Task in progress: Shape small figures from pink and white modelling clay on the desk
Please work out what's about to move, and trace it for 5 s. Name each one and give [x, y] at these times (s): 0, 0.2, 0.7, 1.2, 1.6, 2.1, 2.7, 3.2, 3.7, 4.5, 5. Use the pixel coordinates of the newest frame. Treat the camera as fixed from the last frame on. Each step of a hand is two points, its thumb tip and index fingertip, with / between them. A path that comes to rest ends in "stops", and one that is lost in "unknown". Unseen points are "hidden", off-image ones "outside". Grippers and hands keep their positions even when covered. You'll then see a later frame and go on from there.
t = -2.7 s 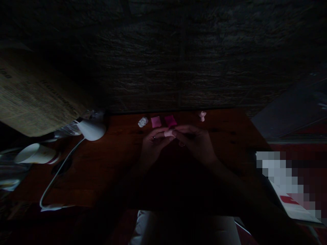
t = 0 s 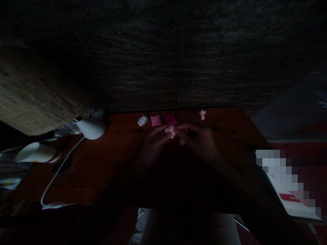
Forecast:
left hand: [172, 134]/[170, 125] [172, 135]/[169, 125] [171, 134]/[167, 125] [173, 136]/[170, 127] [173, 137]/[170, 128] [173, 136]/[168, 127] [171, 135]/[167, 128] [167, 131]/[165, 127] [165, 128]/[167, 127] [167, 129]/[167, 130] [169, 130]/[169, 128]
right hand: [175, 131]/[174, 130] [174, 132]/[172, 130] [175, 130]/[172, 129] [174, 131]/[171, 131] [174, 131]/[171, 131] [174, 129]/[172, 133] [172, 132]/[170, 133] [172, 135]/[171, 138] [174, 132]/[172, 131] stops

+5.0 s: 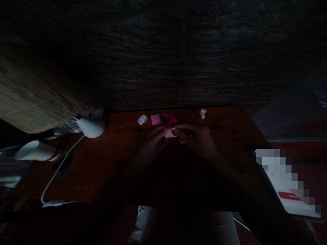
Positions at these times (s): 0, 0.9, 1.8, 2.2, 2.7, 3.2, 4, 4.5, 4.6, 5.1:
left hand: [169, 129]/[169, 126] [170, 131]/[168, 125] [169, 130]/[168, 128] [169, 131]/[170, 129] [170, 132]/[169, 128] [171, 133]/[169, 127] stops
right hand: [175, 132]/[172, 129] [178, 127]/[178, 121] [174, 136]/[167, 132] [174, 137]/[166, 132] [174, 136]/[168, 132] [174, 134]/[170, 133] [174, 131]/[173, 128] [174, 132]/[176, 127] stops

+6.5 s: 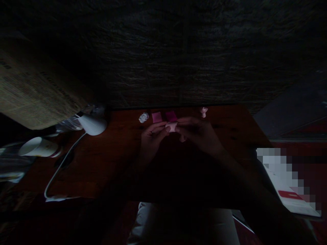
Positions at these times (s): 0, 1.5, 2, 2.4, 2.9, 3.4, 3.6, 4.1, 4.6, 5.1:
left hand: [170, 129]/[167, 123] [168, 127]/[169, 123] [167, 128]/[167, 123] [168, 129]/[165, 123] [165, 127]/[164, 123] [167, 129]/[165, 123] [168, 129]/[166, 123] [168, 131]/[167, 124] [164, 125]/[163, 122] [171, 133]/[166, 120]
right hand: [176, 129]/[175, 123] [175, 131]/[171, 125] [174, 131]/[167, 125] [173, 131]/[168, 125] [173, 130]/[169, 125] [173, 131]/[168, 126] [172, 131]/[169, 125] [170, 135]/[166, 123] [169, 137]/[167, 121] [173, 130]/[170, 123]

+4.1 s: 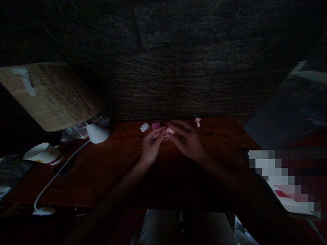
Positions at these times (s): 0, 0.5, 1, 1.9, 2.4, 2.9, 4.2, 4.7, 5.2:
pale pink hollow clay piece: [169, 132] [166, 134] [172, 129] [169, 130] [168, 129] [168, 131] [169, 134] [169, 140] [171, 139]
right hand: [168, 137]/[165, 126] [168, 138]/[166, 124] [170, 132]/[168, 127] [172, 127]/[171, 129] [170, 131]/[173, 128] [171, 130]/[170, 131] [174, 126]/[173, 131] [172, 137]/[169, 136] [175, 136]/[172, 138]

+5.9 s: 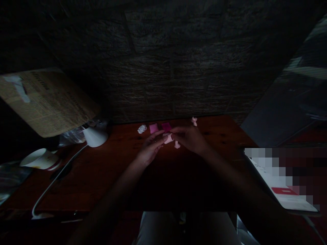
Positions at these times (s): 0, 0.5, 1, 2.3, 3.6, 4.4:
pale pink hollow clay piece: [168, 138] [166, 139] [167, 135] [165, 131] [135, 119] [166, 135]
left hand: [167, 138]/[166, 131] [165, 135]/[164, 131] [170, 139]/[165, 129] [169, 139]/[160, 125] [130, 120]/[130, 119] [163, 134]/[160, 130]
right hand: [171, 136]/[167, 136] [172, 133]/[168, 132] [171, 134]/[169, 136] [169, 131]/[168, 126] [148, 144]/[147, 145] [170, 134]/[168, 137]

